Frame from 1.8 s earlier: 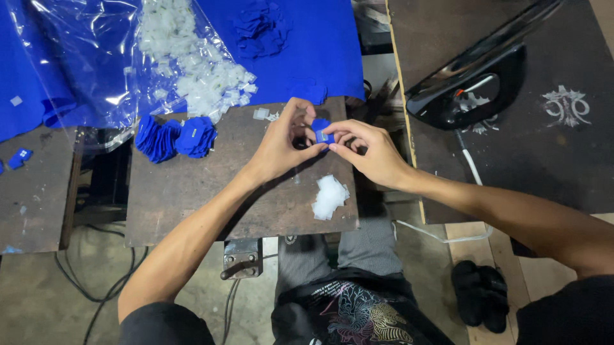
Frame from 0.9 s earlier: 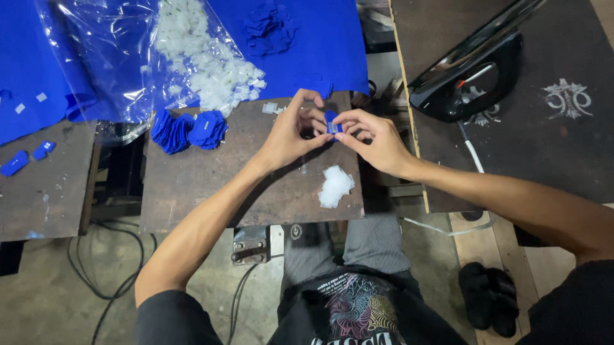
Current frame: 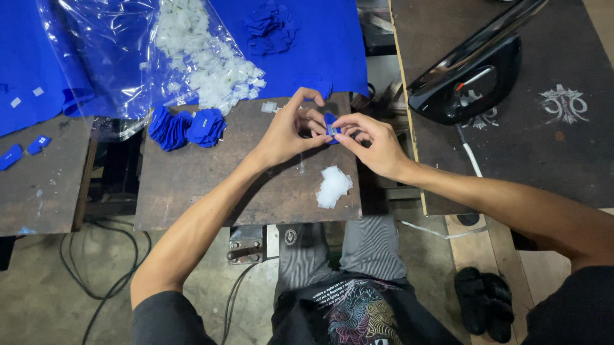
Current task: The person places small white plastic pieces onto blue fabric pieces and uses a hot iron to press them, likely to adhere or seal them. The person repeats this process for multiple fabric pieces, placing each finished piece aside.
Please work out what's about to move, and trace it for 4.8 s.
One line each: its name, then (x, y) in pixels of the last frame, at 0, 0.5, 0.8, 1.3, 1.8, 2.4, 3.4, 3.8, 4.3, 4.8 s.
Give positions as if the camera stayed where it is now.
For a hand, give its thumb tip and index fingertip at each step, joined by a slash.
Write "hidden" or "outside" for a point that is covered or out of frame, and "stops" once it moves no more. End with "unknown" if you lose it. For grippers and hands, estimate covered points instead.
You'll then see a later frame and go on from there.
small blue fabric piece: (332, 127) (332, 128) (332, 129) (328, 123) (317, 119) (208, 122) hidden hidden hidden (205, 122)
small translucent white plastic piece: (333, 130) (334, 132) (335, 132) (346, 118) (329, 176) hidden hidden hidden hidden hidden
small translucent white plastic piece: hidden hidden hidden hidden hidden hidden hidden hidden (225, 77) (278, 103)
left hand: (328, 142)/(324, 103) (332, 145)/(325, 104) (331, 144)/(325, 104) (325, 137)/(323, 106) (318, 121)/(319, 113) (199, 127)/(202, 114) (231, 85)/(224, 79) (233, 84)/(227, 79) (233, 83)/(230, 77) (285, 108)/(280, 91)
right hand: (337, 136)/(334, 121) (336, 138)/(335, 123) (340, 131)/(334, 124) (356, 119)/(350, 117) (341, 181)/(333, 179) (347, 148)/(339, 154) (346, 144)/(337, 151) (346, 143)/(337, 150) stops

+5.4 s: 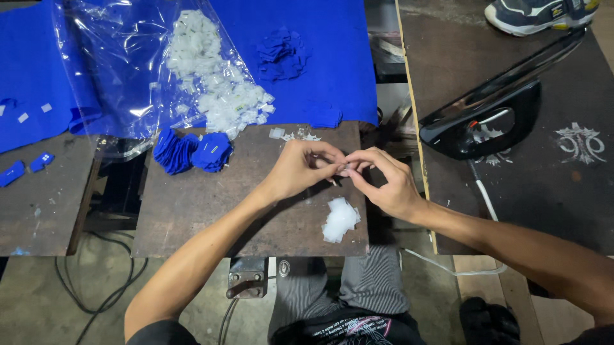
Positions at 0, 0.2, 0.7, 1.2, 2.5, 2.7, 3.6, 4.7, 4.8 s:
small translucent white plastic piece: (344, 169) (345, 167) (340, 170) (313, 149) (296, 129) (295, 129) (294, 128) hidden hidden
left hand: (339, 170)/(346, 160) (340, 169)/(347, 156) (336, 170)/(341, 151) (311, 148)/(318, 139) (298, 128)/(299, 118) (296, 126)/(297, 117) (296, 126)/(295, 115) (302, 138)/(318, 132) (303, 138)/(318, 132)
right hand: (349, 170)/(345, 159) (352, 166)/(349, 156) (347, 172)/(345, 166) (324, 122)/(320, 113) (321, 133)/(323, 130) (320, 135)/(321, 128) (323, 132)/(321, 126) (338, 154)/(332, 149) (342, 163)/(337, 160)

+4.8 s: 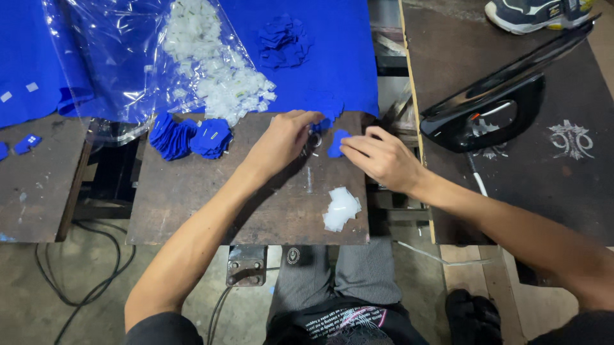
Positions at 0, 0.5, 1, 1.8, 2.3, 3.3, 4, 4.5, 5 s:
small translucent white plastic piece: hidden (325, 141) (342, 152) (345, 153) (346, 154) (348, 161) stops
small blue fabric piece: (338, 144) (346, 161) stops
left hand: (306, 127)/(322, 120) (328, 142)/(335, 114) (339, 148)/(348, 129) (338, 152)/(345, 126) (339, 152)/(348, 128) (343, 174)/(345, 149) stops
right hand: (347, 152)/(341, 148) (360, 167)/(353, 166) (357, 149)/(350, 141) (346, 158)/(346, 151) (351, 158)/(350, 152) (350, 163)/(350, 158) (348, 164)/(346, 156) (349, 164)/(347, 154) (349, 164)/(349, 151)

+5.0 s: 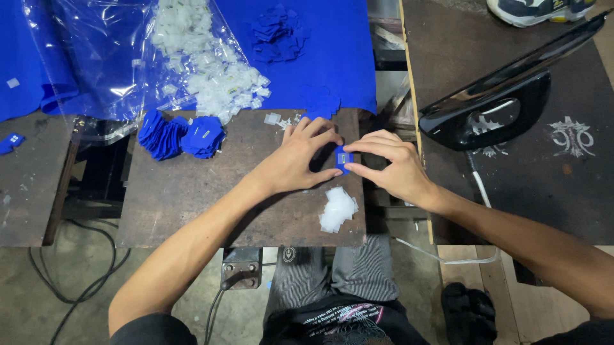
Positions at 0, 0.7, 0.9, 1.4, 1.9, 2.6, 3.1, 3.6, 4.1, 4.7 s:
black clothes iron: (494, 99) (494, 99) (494, 99) (494, 99) (461, 99) (433, 141) (428, 142) stops
left hand: (338, 176)/(339, 147) (340, 175)/(341, 149) (339, 175)/(341, 147) (340, 178)/(343, 145) (338, 182)/(309, 148) (335, 182)/(305, 155) stops
right hand: (346, 164)/(346, 151) (483, 146)/(448, 128) (547, 181)/outside (542, 108)/(517, 115) (463, 61)/(493, 73) (381, 133)/(425, 126) (376, 135)/(413, 123) (377, 142)/(418, 127) stops

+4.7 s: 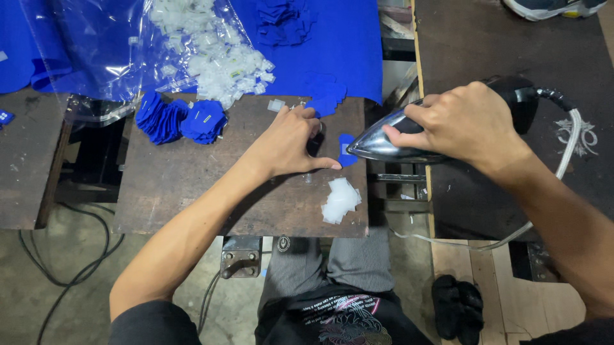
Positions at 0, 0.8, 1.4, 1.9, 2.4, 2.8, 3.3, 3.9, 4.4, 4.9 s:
black clothes iron: (436, 130) (438, 132) (437, 136) (439, 139) (440, 142) (494, 72) (493, 66) (496, 66) (495, 68) (512, 67)
left hand: (340, 172)/(308, 145) (340, 172)/(309, 145) (340, 172)/(308, 146) (341, 172)/(307, 146) (340, 172)/(311, 144) (342, 170)/(311, 145) (344, 171)/(311, 146) (343, 167)/(345, 123) stops
right hand: (386, 134)/(431, 121) (387, 131)/(429, 117) (387, 135)/(428, 120) (390, 137)/(427, 117) (392, 136)/(422, 121) (565, 9)/(547, 57) (563, 57)/(548, 70) outside/(603, 51) (573, 78)/(563, 60) (570, 60)/(551, 82)

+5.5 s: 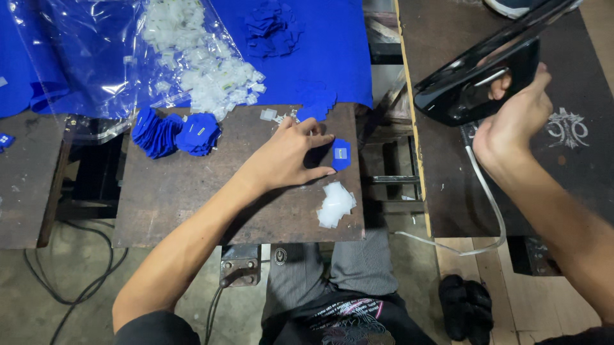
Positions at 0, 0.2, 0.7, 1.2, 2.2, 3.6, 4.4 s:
small translucent white plastic piece: (341, 153) (341, 153) (341, 153) (342, 155) (355, 150) (344, 179) hidden
small blue fabric piece: (341, 154) (341, 154) (341, 154) (342, 157) (354, 151) (329, 125) (229, 114)
left hand: (334, 174)/(333, 137) (335, 173)/(334, 139) (333, 175)/(334, 142) (331, 175)/(335, 144) (345, 159)/(351, 129) (318, 137)/(324, 111) (228, 118)/(231, 113)
right hand: (540, 66)/(513, 89) (551, 77)/(529, 66) (349, 161)/(342, 135) (341, 170)/(340, 137) (345, 159)/(360, 144) (357, 174)/(353, 177) (361, 185)/(355, 175)

